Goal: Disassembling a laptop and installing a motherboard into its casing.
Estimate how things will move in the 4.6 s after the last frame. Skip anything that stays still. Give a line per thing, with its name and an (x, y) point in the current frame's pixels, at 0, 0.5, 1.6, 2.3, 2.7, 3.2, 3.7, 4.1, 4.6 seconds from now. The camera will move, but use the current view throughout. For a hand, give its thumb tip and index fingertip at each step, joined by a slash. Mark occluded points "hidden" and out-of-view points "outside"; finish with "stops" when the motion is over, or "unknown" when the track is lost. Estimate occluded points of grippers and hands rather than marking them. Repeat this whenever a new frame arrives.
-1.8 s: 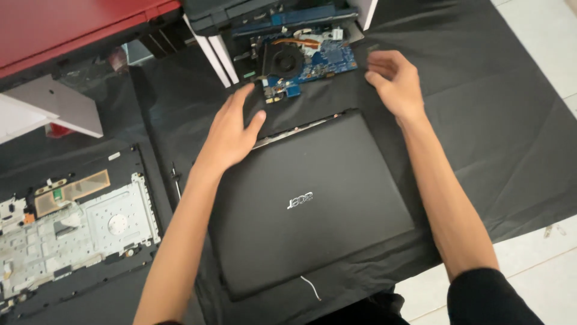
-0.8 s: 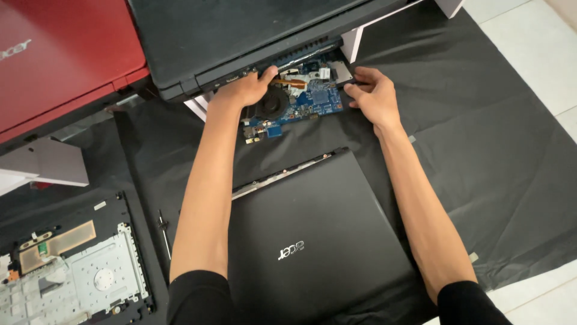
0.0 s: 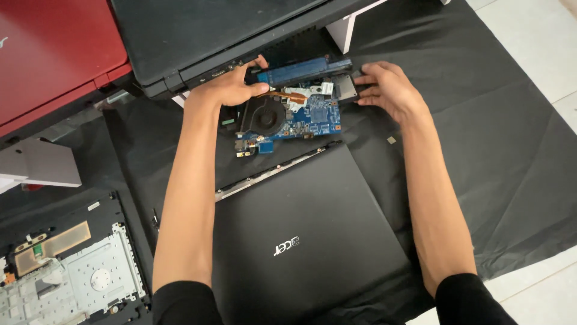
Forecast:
blue motherboard with fan: (290, 107) (294, 118) (312, 112) (379, 139) (416, 160) (405, 176) (408, 184) (405, 168) (405, 168)
laptop battery with blue label: (298, 72) (300, 84) (311, 75) (391, 103) (441, 139) (430, 166) (434, 173) (428, 162) (428, 162)
black and silver access cover panel: (290, 102) (292, 115) (310, 111) (376, 136) (411, 163) (398, 182) (398, 186) (399, 174) (399, 174)
left hand: (268, 90)/(263, 67) (273, 98)/(269, 79) (258, 84)/(251, 81) (338, 95)/(334, 87) (409, 103)/(405, 101) (419, 117)/(414, 112) (406, 132)/(420, 121) (309, 217)/(314, 177) outside/(275, 291)
right hand: (363, 68)/(362, 67) (348, 67)/(344, 76) (369, 61)/(361, 68) (460, 108)/(437, 103) (505, 184)/(495, 167) (470, 215)/(487, 207) (460, 214)/(498, 195) (396, 219)/(407, 195) (346, 224)/(360, 201)

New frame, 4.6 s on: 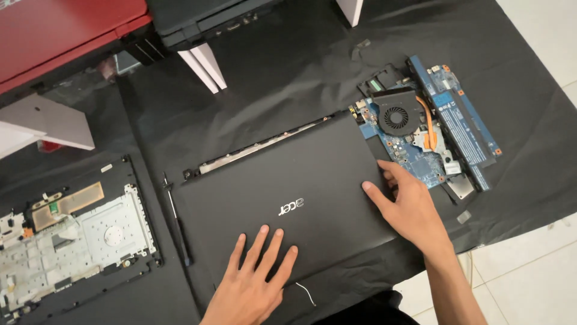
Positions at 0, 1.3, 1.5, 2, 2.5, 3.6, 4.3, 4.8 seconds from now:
black Acer laptop lid with screen: (291, 207) (288, 195) (288, 194) (287, 191) (283, 178) (238, 84) (208, 75) (221, 79)
left hand: (280, 285)/(292, 248) (265, 287)/(272, 259) (262, 286)/(271, 258) (265, 284)/(271, 255) (239, 274)/(250, 237) (132, 77)/(104, 70) (86, 93)/(73, 79) (98, 88)/(107, 98)
right hand: (366, 185)/(381, 163) (347, 264)/(341, 259) (344, 266)/(341, 259) (344, 246)/(338, 232) (342, 242)/(332, 240) (337, 244)/(331, 247) (339, 249)/(327, 244) (352, 256)/(334, 251)

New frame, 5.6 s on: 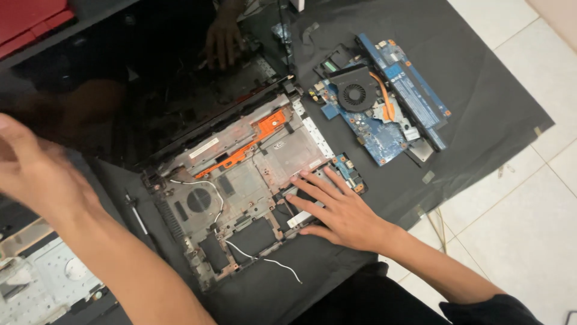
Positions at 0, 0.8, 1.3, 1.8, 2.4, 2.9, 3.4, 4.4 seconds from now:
laptop battery with blue label: (403, 90) (399, 93) (398, 89) (402, 87) (436, 70) (444, 52) (467, 26) (467, 26)
black Acer laptop lid with screen: (153, 90) (164, 67) stops
left hand: (2, 126)/(23, 126) (320, 201)/(330, 168) (304, 194)/(325, 168) (318, 191)/(324, 168) (320, 188)/(319, 173) (316, 192)/(316, 177) (309, 191)/(319, 170) (306, 192)/(319, 171)
right hand: (301, 234)/(289, 197) (379, 121)/(405, 80) (393, 108)/(413, 71) (396, 109)/(415, 77) (409, 96)/(437, 63) (425, 72)/(445, 42) (393, 78)/(406, 53) (362, 80)/(361, 53)

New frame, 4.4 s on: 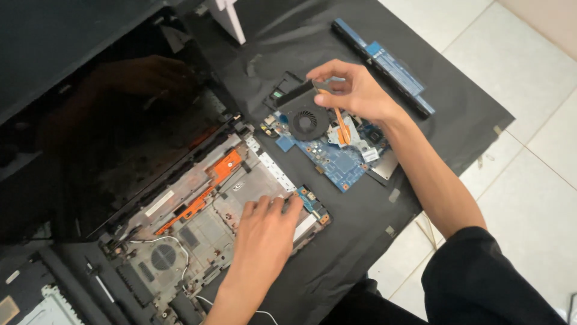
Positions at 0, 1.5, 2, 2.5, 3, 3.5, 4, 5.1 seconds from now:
blue motherboard with fan: (335, 129) (339, 126) (338, 127) (337, 123) (337, 117) (327, 127) (283, 186) (199, 267)
left hand: (283, 222)/(292, 198) (289, 112)/(282, 107) (288, 114)/(273, 107) (293, 115)/(271, 110) (270, 128)/(254, 124) (254, 134)/(257, 132) (183, 187)/(189, 176) (143, 281)/(139, 265)
right hand: (317, 103)/(311, 77) (351, 84)/(353, 69) (344, 92)/(352, 71) (334, 98)/(350, 67) (338, 91)/(349, 59) (333, 89)/(328, 74) (301, 116)/(279, 107) (276, 225)/(261, 212)

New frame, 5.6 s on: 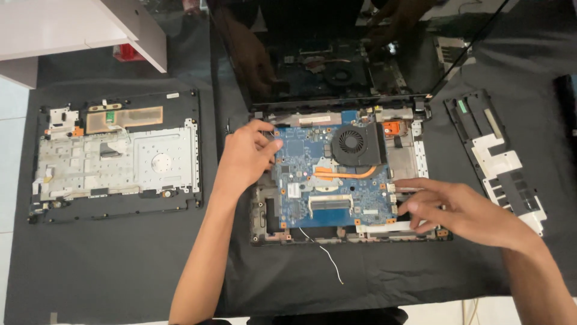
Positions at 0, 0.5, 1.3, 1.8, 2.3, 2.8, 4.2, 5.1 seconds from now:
thin black screwdriver: (228, 128) (224, 172) (275, 205) (376, 193) (371, 190) (377, 194) (417, 205) (399, 199)
left hand: (279, 142)/(272, 131) (236, 181)/(222, 187) (233, 196)/(225, 190) (302, 174)/(295, 167) (311, 171)/(296, 170) (313, 177)/(302, 175) (337, 209)/(341, 194) (321, 218)/(322, 209)
right hand: (409, 206)/(390, 182) (342, 203)/(335, 180) (339, 185)/(335, 177) (342, 187)/(343, 180) (340, 187)/(342, 182) (339, 189)/(341, 182) (340, 202)/(336, 180) (335, 198)/(333, 156)

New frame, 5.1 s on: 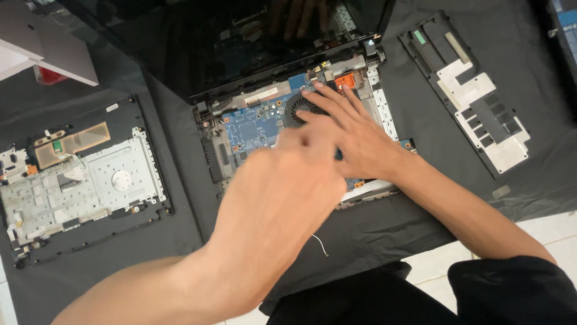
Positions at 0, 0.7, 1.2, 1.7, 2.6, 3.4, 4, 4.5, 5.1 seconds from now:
thin black screwdriver: (306, 141) (326, 142) (317, 150) (299, 147) (303, 152) (297, 157) (324, 164) (318, 165) (295, 161)
left hand: (285, 182)/(284, 173) (296, 169)/(293, 163) (293, 179)/(295, 162) (278, 185)/(279, 173) (280, 184)/(281, 170) (271, 193)/(266, 189) (289, 193)/(283, 185) (282, 204)/(276, 201) (270, 194)/(267, 181)

